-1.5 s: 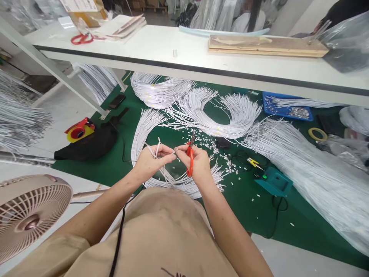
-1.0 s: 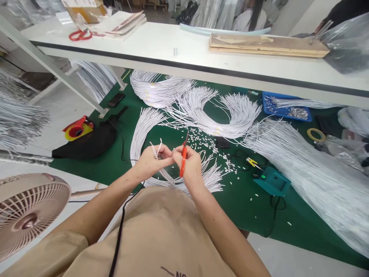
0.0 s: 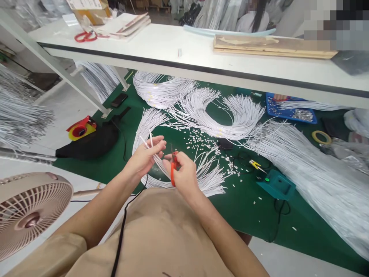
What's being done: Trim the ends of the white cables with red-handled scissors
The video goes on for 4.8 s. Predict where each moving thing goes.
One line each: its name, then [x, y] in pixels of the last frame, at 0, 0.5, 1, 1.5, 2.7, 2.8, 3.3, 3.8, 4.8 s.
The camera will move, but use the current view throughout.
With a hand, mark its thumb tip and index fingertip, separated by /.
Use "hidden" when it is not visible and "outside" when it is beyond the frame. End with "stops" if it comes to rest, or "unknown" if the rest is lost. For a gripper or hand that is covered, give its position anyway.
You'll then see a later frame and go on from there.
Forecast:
red-handled scissors: [173, 164] [179, 164] [190, 149] [182, 156] [191, 154] [191, 152] [186, 153] [186, 155] [184, 160]
small bunch of white cables: [157, 158] [159, 154] [160, 161] [158, 162] [159, 163] [160, 163] [160, 164] [159, 162] [163, 161]
left hand: [164, 143]/[164, 138] [163, 143]/[163, 142] [171, 150]/[166, 148] [170, 150]/[172, 148] [172, 150]/[173, 154] [172, 151]/[174, 157] [173, 153]/[173, 154] [172, 150]/[167, 146] [174, 154]/[174, 152]
right hand: [168, 161]/[168, 163] [172, 159]/[171, 163] [180, 141]/[175, 145] [176, 152]/[177, 155] [177, 150]/[174, 150] [178, 148]/[173, 145] [175, 149]/[176, 153] [175, 147]/[173, 149] [174, 155]/[172, 156]

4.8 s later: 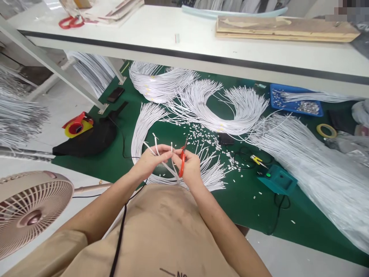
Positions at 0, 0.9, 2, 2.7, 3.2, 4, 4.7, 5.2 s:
red-handled scissors: [183, 158] [179, 158] [190, 154] [186, 160] [188, 154] [170, 163] [197, 162] [201, 174]
small bunch of white cables: [161, 160] [160, 163] [159, 164] [158, 165] [156, 165] [155, 157] [169, 171] [184, 183]
left hand: [172, 152]/[173, 150] [172, 153]/[170, 149] [172, 155]/[173, 160] [172, 156]/[169, 153] [167, 150]/[169, 147] [162, 149]/[162, 144] [182, 162]/[178, 153] [199, 174]/[195, 169]
right hand: [172, 154]/[171, 154] [174, 155]/[179, 159] [177, 151]/[172, 148] [172, 155]/[174, 160] [180, 144]/[178, 142] [166, 161]/[166, 165] [184, 159]/[183, 159] [199, 173]/[203, 177]

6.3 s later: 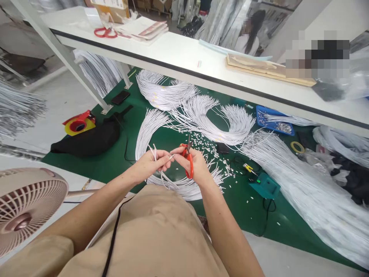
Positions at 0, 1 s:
red-handled scissors: [188, 156] [174, 156]
small bunch of white cables: [160, 166] [143, 161]
left hand: [172, 157]/[171, 165] [152, 144]/[154, 140]
right hand: [176, 154]/[172, 152] [164, 151]/[164, 155]

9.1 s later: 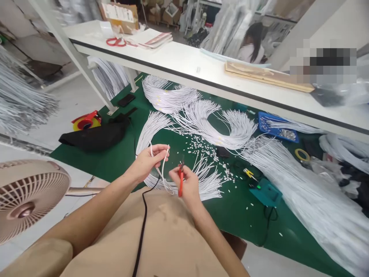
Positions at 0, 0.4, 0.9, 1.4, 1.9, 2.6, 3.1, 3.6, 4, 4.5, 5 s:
red-handled scissors: [181, 178] [176, 153] [162, 158] [165, 161] [167, 163] [179, 153] [180, 153] [176, 154] [174, 155] [163, 158] [177, 146]
small bunch of white cables: [160, 166] [152, 164] [143, 160] [148, 164] [149, 163] [153, 164] [154, 163] [154, 161] [151, 156] [151, 151] [155, 159]
left hand: [168, 151]/[170, 148] [162, 152]/[161, 151] [152, 150]/[154, 147] [157, 153]/[158, 152] [159, 151]/[161, 155] [162, 154]/[164, 153] [163, 151]/[163, 153] [163, 151]/[160, 146] [159, 139]/[161, 137] [153, 135]/[160, 134] [162, 148]/[159, 143]
right hand: [172, 171]/[173, 175] [162, 146]/[161, 152] [157, 157]/[161, 161] [162, 160]/[166, 165] [164, 161]/[168, 166] [164, 152]/[165, 154] [168, 148]/[165, 147] [166, 150]/[166, 152] [166, 149]/[165, 156] [160, 156]/[160, 160] [168, 140]/[164, 144]

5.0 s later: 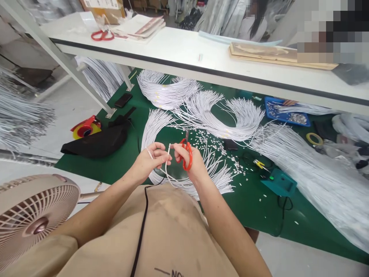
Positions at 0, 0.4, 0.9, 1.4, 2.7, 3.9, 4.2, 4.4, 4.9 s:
red-handled scissors: [187, 151] [183, 154] [177, 158] [175, 160] [189, 157] [179, 156] stops
small bunch of white cables: [164, 168] [160, 168] [156, 165] [157, 167] [158, 165] [158, 166] stops
left hand: [170, 155]/[165, 149] [168, 155]/[169, 150] [167, 154]/[167, 150] [165, 152]/[168, 152] [164, 150]/[164, 142] [165, 152]/[169, 140] [166, 153]/[170, 142] [165, 154]/[169, 143] [165, 154]/[167, 151]
right hand: [175, 145]/[172, 149] [173, 150]/[172, 151] [175, 159]/[178, 164] [172, 159]/[176, 163] [179, 151]/[175, 153] [173, 155]/[179, 159] [180, 155]/[182, 158] [181, 155]/[183, 159] [181, 156]/[184, 160]

